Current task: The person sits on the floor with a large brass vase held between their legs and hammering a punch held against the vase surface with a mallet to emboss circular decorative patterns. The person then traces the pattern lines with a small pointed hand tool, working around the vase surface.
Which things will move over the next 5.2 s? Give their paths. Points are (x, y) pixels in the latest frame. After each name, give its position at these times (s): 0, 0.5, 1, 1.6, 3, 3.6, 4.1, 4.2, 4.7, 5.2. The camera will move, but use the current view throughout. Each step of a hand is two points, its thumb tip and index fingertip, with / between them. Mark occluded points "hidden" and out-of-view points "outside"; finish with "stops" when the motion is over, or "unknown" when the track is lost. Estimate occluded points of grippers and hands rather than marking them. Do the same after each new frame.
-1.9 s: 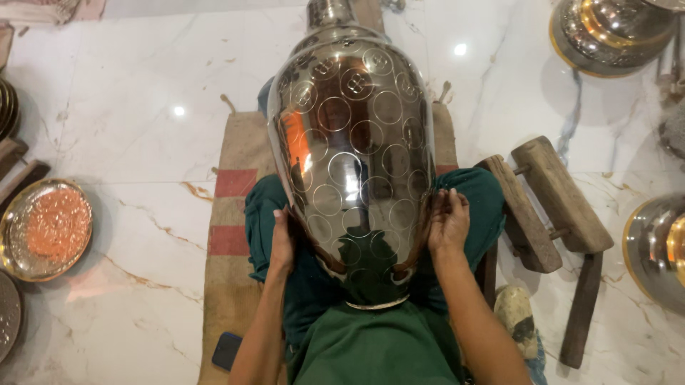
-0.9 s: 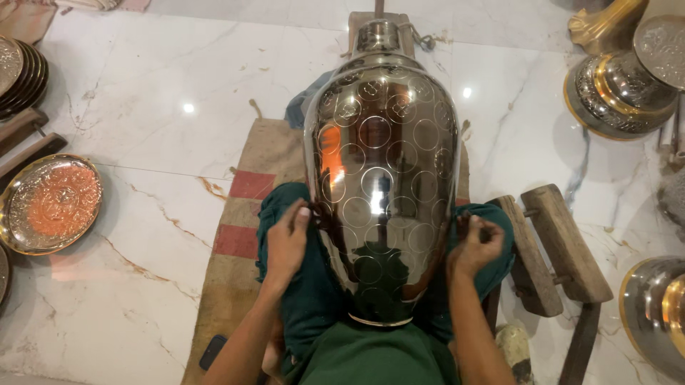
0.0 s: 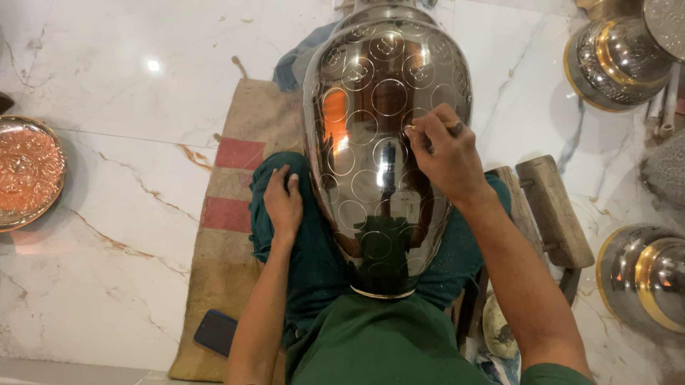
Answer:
small pointed engraving tool: (437, 129) (435, 134) (440, 143) (450, 161) (434, 188) (435, 208) stops
right hand: (408, 129)/(418, 130) (408, 135)/(420, 139) (412, 144)/(426, 147) (421, 158)/(433, 161) (405, 183)/(421, 194) (409, 209)/(422, 213) (410, 208)/(417, 213) (413, 214)/(416, 215) (414, 211)/(418, 214) (412, 210)/(422, 214)

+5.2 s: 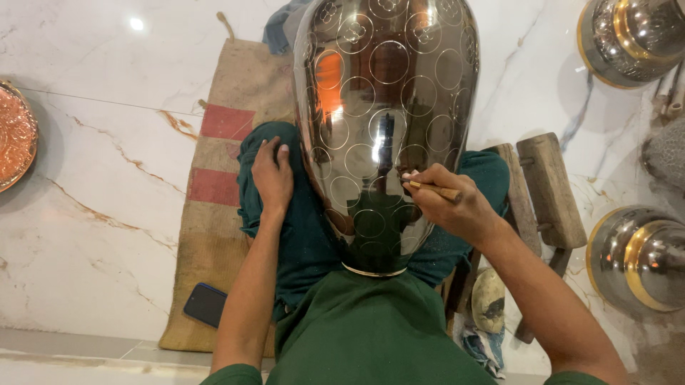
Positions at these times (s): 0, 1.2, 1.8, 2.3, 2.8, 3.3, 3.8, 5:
large engraved brass vase: (385, 111) (385, 111) (385, 111) (385, 111) (385, 111) (385, 111) (385, 111) (396, 126)
small pointed engraving tool: (433, 189) (440, 227) (431, 226) (426, 228) (428, 228) (449, 225) (519, 190) hidden
left hand: (284, 141)/(277, 133) (284, 142)/(278, 133) (284, 143)/(278, 134) (284, 142)/(278, 133) (284, 142)/(278, 133) (284, 142)/(278, 133) (277, 137)/(280, 133) (318, 124)/(297, 140)
right hand: (409, 190)/(419, 195) (413, 215)/(424, 224) (405, 209)/(415, 224) (402, 214)/(410, 224) (403, 213)/(415, 229) (421, 224)/(434, 228) (513, 178)/(524, 182) (480, 144)/(476, 142)

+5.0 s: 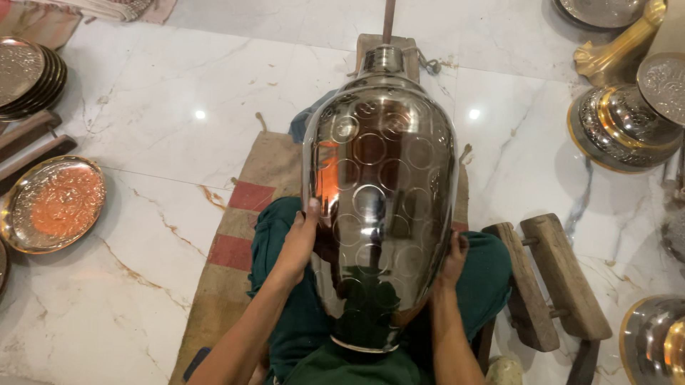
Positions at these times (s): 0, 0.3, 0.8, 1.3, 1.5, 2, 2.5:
small pointed engraving tool: hidden hidden (488, 291) (436, 206) (422, 189) (423, 186) (425, 195)
left hand: (313, 200)/(300, 213) (314, 218)/(302, 216) (266, 217)/(269, 211) (292, 210)/(278, 199) (292, 213)/(281, 203) stops
right hand: (461, 221)/(458, 220) (455, 220)/(456, 220) (469, 276)/(471, 274) (410, 205)/(415, 201) (397, 189)/(404, 185) (397, 188)/(406, 187) (399, 192)/(412, 200)

